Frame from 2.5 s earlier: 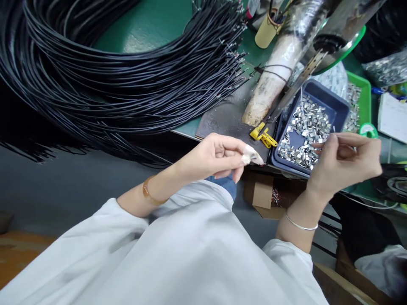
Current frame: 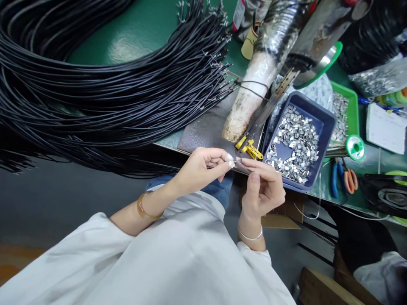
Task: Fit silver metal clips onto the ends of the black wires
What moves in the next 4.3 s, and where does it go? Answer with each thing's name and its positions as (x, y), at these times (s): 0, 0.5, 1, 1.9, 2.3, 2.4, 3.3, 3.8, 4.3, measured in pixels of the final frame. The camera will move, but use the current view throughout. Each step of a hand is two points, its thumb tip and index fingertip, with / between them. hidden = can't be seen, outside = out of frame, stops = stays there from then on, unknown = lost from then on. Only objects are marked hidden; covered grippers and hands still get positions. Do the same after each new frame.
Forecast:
black wire: (219, 162) (219, 157) (219, 154) stops
left hand: (237, 167)/(231, 171) (233, 163)/(231, 165) (235, 158)/(228, 167) (235, 154)/(235, 160) (236, 153)/(236, 160) (235, 154)/(236, 160) (236, 157)/(235, 160) stops
right hand: (252, 172)/(248, 170) (241, 172)/(243, 173) (238, 166)/(239, 168) (239, 163)/(241, 165) (239, 162)/(241, 164) (240, 163)/(242, 165) (240, 162)/(240, 162) stops

